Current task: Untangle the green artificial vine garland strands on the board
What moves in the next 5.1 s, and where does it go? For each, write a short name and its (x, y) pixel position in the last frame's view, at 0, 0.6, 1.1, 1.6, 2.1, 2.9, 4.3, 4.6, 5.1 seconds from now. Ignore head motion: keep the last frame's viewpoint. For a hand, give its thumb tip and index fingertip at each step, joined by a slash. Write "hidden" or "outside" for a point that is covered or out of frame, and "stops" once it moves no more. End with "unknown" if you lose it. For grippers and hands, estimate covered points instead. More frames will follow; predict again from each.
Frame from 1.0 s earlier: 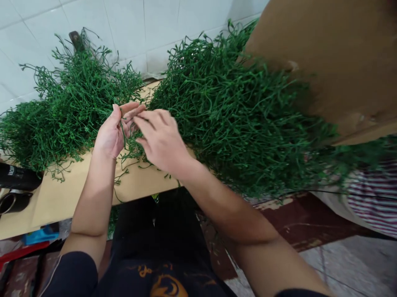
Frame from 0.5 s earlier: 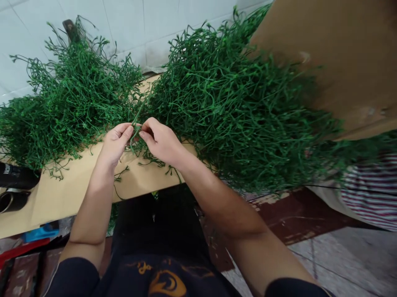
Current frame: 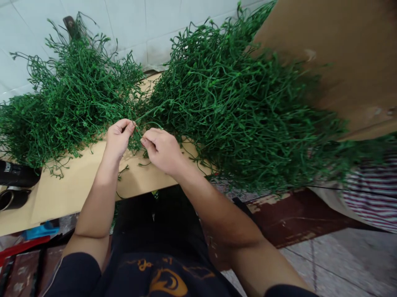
green artificial vine sprig: (136, 130) (123, 131) (131, 133) (103, 124) (119, 125) (91, 121) (123, 128) (120, 128) (109, 131)
left hand: (137, 123)/(134, 131) (114, 117)/(115, 126) (131, 120)/(128, 130) (99, 111)/(101, 123) (112, 105)/(116, 118) (83, 108)/(87, 114) (129, 120)/(129, 122) (120, 111)/(120, 122) (92, 105)/(100, 119)
right hand: (143, 139)/(147, 148) (174, 139)/(170, 144) (137, 135)/(140, 139) (163, 138)/(168, 153) (126, 133)/(132, 128) (134, 160)/(134, 168) (125, 139)/(133, 142) (130, 133)/(139, 141) (132, 149)/(140, 158)

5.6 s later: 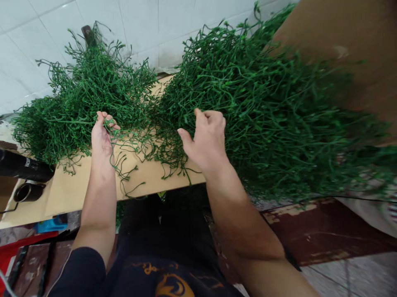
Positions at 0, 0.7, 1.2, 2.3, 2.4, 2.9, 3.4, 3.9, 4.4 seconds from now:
green artificial vine sprig: (110, 126) (119, 128) (137, 122) (126, 126) (120, 128) (141, 137) (140, 139) (138, 133) (141, 142)
left hand: (102, 104)/(114, 114) (109, 102)/(118, 114) (124, 98)/(135, 108) (116, 115)/(120, 118) (112, 116)/(117, 119) (133, 124)/(138, 125) (132, 124)/(135, 123) (129, 124)/(133, 119) (132, 126)/(133, 128)
right hand: (176, 128)/(186, 116) (139, 186)/(149, 195) (148, 148)/(155, 134) (141, 171)/(146, 182) (144, 169)/(148, 180) (141, 146)/(145, 148) (146, 149)/(149, 157) (180, 132)/(185, 123) (146, 154)/(151, 163)

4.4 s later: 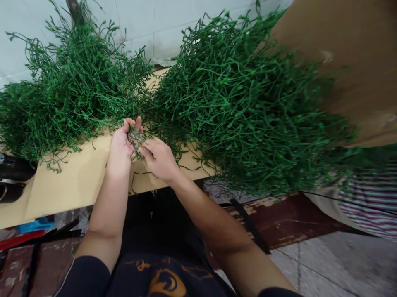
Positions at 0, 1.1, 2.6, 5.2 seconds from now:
green artificial vine sprig: (135, 139) (135, 137) (127, 135) hidden
left hand: (125, 121)/(125, 123) (125, 118)/(127, 120) (108, 118)/(114, 119) (163, 168)/(169, 167)
right hand: (140, 151)/(145, 160) (144, 150)/(150, 163) (149, 145)/(153, 157) (144, 149)/(149, 147)

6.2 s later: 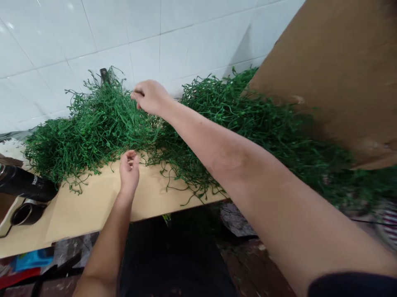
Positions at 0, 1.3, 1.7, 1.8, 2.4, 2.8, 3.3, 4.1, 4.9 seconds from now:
green artificial vine bunch: (133, 120) (142, 133) (132, 108) (130, 89) (143, 168) (143, 162) (142, 160) (141, 159) (137, 153)
left hand: (135, 156)/(133, 152) (164, 166)/(168, 166) (153, 158)/(157, 157) (147, 155)/(151, 153) (140, 165)/(151, 166) (138, 157)/(144, 155) unknown
right hand: (131, 93)/(135, 102) (135, 136)/(142, 121) (135, 74)/(128, 76) (134, 58)/(129, 59) (158, 178)/(153, 176) (159, 173)/(161, 181) (154, 196)/(155, 205) (151, 169)/(152, 176) (162, 183)/(173, 194)

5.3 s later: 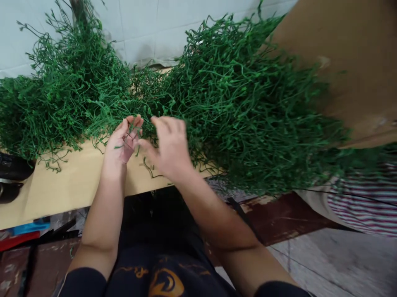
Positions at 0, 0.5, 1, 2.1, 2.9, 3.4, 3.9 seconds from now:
green artificial vine bunch: (127, 128) (110, 122) (125, 128) (132, 129) (127, 130) (136, 119) (127, 126)
left hand: (126, 119)/(132, 120) (101, 122)/(107, 125) (135, 126)/(139, 130) (155, 155)/(155, 160) (119, 141)/(123, 149) (159, 185)/(163, 196) (143, 133)/(131, 131)
right hand: (144, 136)/(152, 121) (133, 184)/(141, 195) (127, 143)/(131, 153) (138, 136)/(143, 132) (139, 125)/(141, 130) (140, 95)/(151, 109) (127, 118)/(136, 124)

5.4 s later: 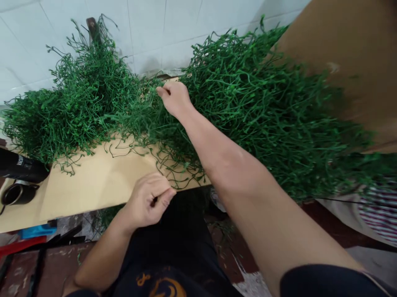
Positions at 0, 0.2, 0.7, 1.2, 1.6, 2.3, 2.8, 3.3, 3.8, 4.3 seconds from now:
green artificial vine bunch: (148, 114) (137, 118) (133, 128) (141, 119) (134, 125) (142, 117) (143, 115) (138, 119) (137, 107) (136, 113)
left hand: (169, 183)/(159, 198) (193, 203)/(182, 192) (137, 135)/(139, 145) (162, 157)/(156, 153) (145, 129)/(147, 139) (132, 133)/(137, 140) (137, 136)/(133, 131) (146, 125)/(142, 141) (181, 156)/(174, 166) (130, 122)/(107, 97)
right hand: (149, 90)/(160, 100) (133, 103)/(149, 109) (128, 119)/(142, 123) (140, 100)/(152, 107) (132, 115)/(141, 118) (145, 87)/(154, 96) (144, 92)/(154, 100) (137, 109)/(145, 113) (149, 77)/(154, 85) (132, 94)/(142, 100)

